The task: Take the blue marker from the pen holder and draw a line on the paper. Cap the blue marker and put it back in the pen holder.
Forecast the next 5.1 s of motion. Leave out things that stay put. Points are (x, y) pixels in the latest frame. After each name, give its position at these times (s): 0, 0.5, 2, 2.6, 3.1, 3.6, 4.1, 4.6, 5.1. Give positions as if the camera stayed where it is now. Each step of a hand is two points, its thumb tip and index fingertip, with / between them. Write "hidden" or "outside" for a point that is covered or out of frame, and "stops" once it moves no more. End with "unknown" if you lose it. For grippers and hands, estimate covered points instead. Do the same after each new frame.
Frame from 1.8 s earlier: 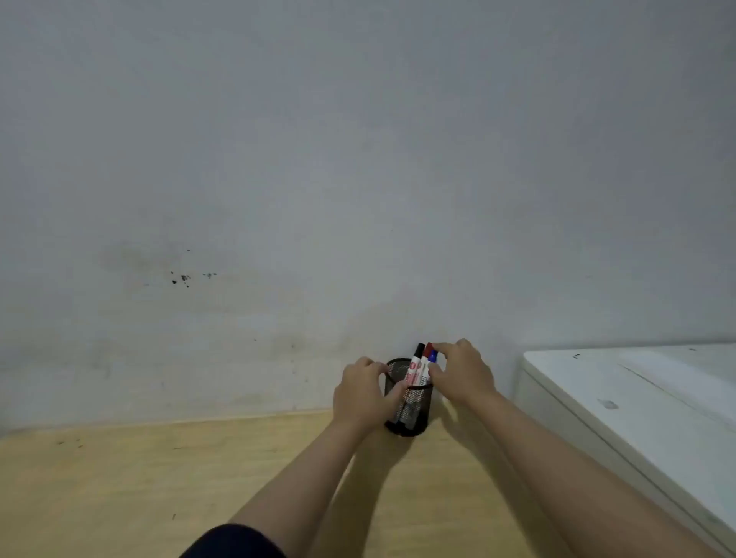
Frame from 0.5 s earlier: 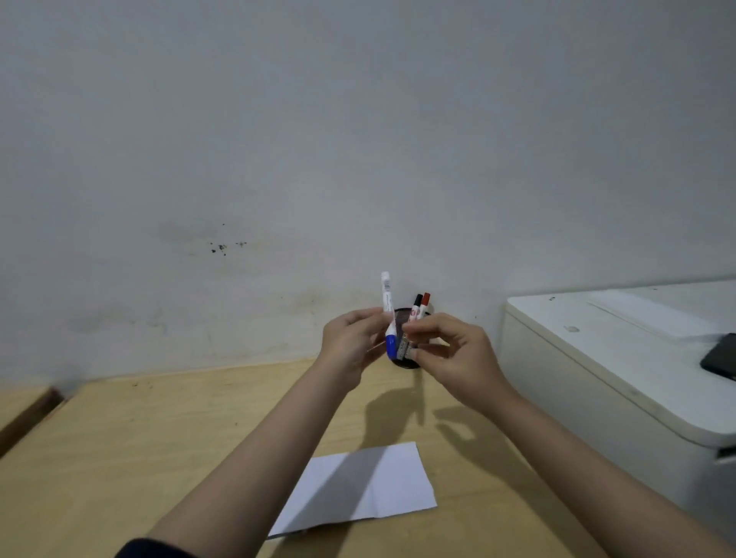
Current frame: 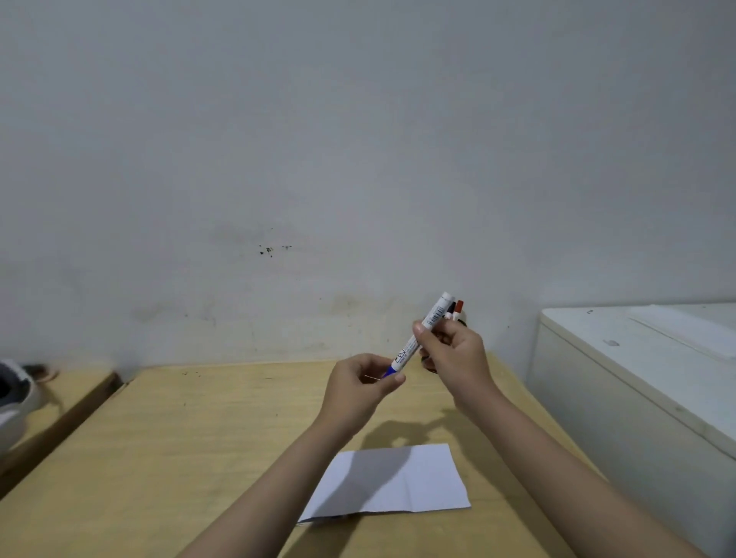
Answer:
blue marker: (419, 335) (430, 332) (344, 431) (336, 437) (341, 434) (388, 400) (407, 404) (408, 400) (394, 371)
blue marker cap: (389, 374) hidden (325, 419) (325, 419) (325, 419) (325, 419) (339, 392) (352, 402) (355, 373)
left hand: (405, 374)/(401, 371) (392, 379)/(395, 387) (306, 490)/(296, 481) (303, 493)/(298, 484) (302, 492)/(297, 483) (321, 415)/(325, 401) (340, 399)/(340, 391) (357, 407)/(361, 397) (361, 374)/(365, 367)
right hand: (416, 324)/(415, 334) (413, 334)/(406, 345) (312, 429)/(326, 438) (305, 440)/(324, 445) (309, 434)/(325, 442) (363, 391)/(367, 393) (385, 400)/(382, 399) (386, 398)/(382, 398) (388, 387)/(400, 389)

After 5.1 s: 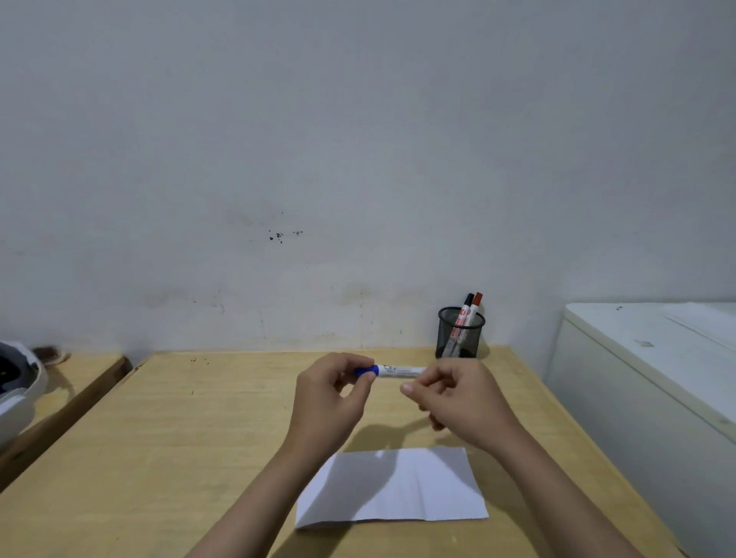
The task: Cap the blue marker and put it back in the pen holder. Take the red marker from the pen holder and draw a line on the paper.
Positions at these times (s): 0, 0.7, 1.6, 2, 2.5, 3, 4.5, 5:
blue marker: (408, 372) (499, 276) (469, 325) stops
red marker: (468, 323) (468, 323) (464, 317) (460, 323) (430, 356) (431, 359) (363, 419) (359, 440)
blue marker cap: (366, 372) (521, 245) (478, 304) stops
red marker cap: (477, 299) (477, 299) (470, 293) (470, 320) (401, 400) (387, 390) (317, 429) (317, 429)
left hand: (372, 373)/(376, 366) (455, 314)/(441, 298) (456, 316)/(446, 314) (454, 312)/(467, 330) (425, 359)/(437, 360) (398, 396)/(395, 396) (315, 503)/(300, 463) (316, 501)/(309, 479)
right hand: (401, 388)/(414, 389) (497, 269)/(527, 235) (463, 293)/(467, 291) (462, 327)/(469, 316) (450, 333)/(454, 333) (422, 347)/(418, 361) (324, 415)/(329, 424) (319, 435)/(335, 446)

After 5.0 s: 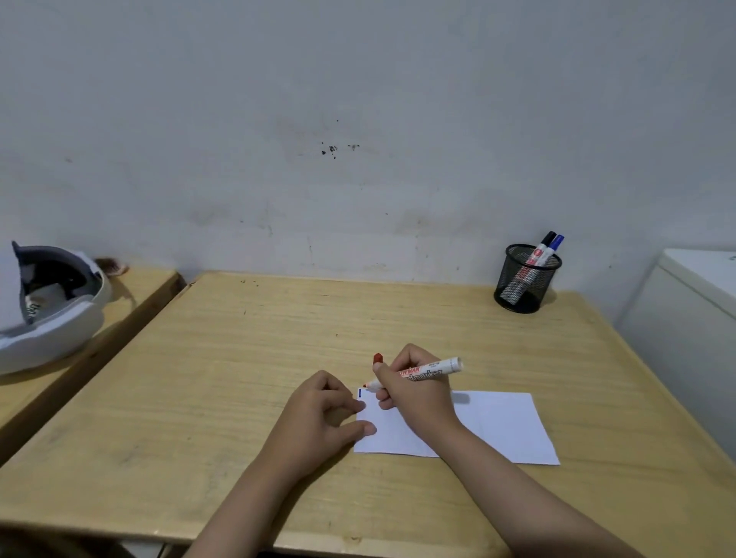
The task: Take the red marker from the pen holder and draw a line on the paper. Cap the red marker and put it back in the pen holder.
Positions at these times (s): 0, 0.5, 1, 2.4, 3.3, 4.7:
red marker: (415, 373) (409, 373) (420, 371) (517, 379) (527, 267) (548, 260)
red marker cap: (377, 359) (377, 359) (377, 359) (440, 368) (511, 258) (557, 235)
left hand: (375, 427)/(366, 405) (376, 427)/(367, 404) (375, 427)/(367, 407) (440, 374)/(440, 361) (519, 260)/(528, 244) (540, 249)/(522, 246)
right hand: (378, 365)/(395, 378) (373, 371)/(388, 379) (382, 361)/(396, 375) (466, 376)/(466, 368) (522, 280)/(530, 278) (538, 231)/(548, 227)

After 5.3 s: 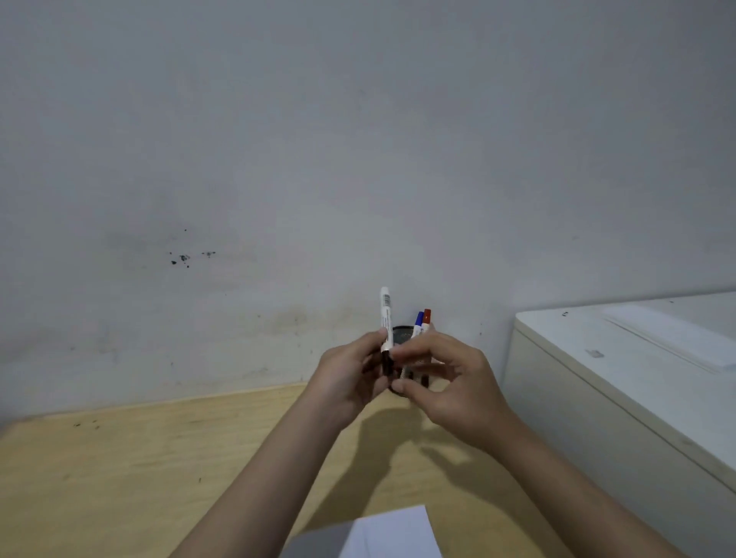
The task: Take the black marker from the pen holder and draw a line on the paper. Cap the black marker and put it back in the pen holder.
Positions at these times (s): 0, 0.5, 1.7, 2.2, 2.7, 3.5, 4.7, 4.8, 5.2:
black marker: (386, 328) (374, 373) (397, 421) (367, 475) (294, 524) (293, 524) (394, 502) (389, 508) (381, 500)
black marker cap: (388, 362) hidden (250, 487) (249, 504) (249, 504) (249, 504) (293, 503) (296, 508) (299, 524)
left hand: (389, 335)/(396, 346) (346, 430)/(349, 432) (247, 484)/(253, 470) (228, 533)/(227, 512) outside outside (285, 510)/(291, 491) (290, 514)/(298, 493) (297, 537)/(303, 513)
right hand: (396, 382)/(393, 358) (358, 367)/(361, 384) (361, 439)/(352, 453) (305, 488)/(322, 499) (236, 538)/(247, 557) (242, 547)/outside (344, 516)/(352, 509) (339, 525)/(346, 517) (331, 525)/(339, 516)

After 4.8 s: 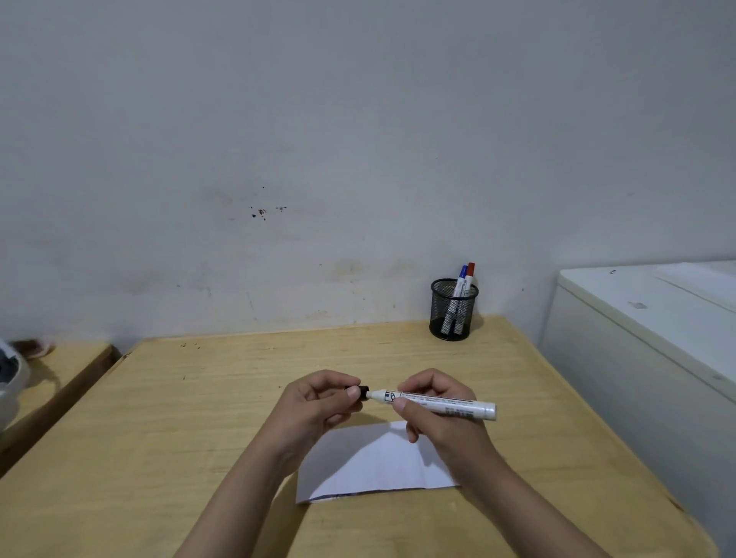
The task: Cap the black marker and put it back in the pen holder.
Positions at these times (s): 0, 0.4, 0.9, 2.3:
black marker: (432, 404) (427, 399) (414, 357) (469, 285)
black marker cap: (361, 394) (365, 401) (361, 370) (474, 269)
left hand: (357, 396)/(361, 386) (364, 409)/(366, 397) (371, 376)/(364, 363) (449, 281)/(442, 281)
right hand: (395, 403)/(401, 399) (388, 403)/(395, 398) (391, 383)/(393, 399) (468, 278)/(484, 255)

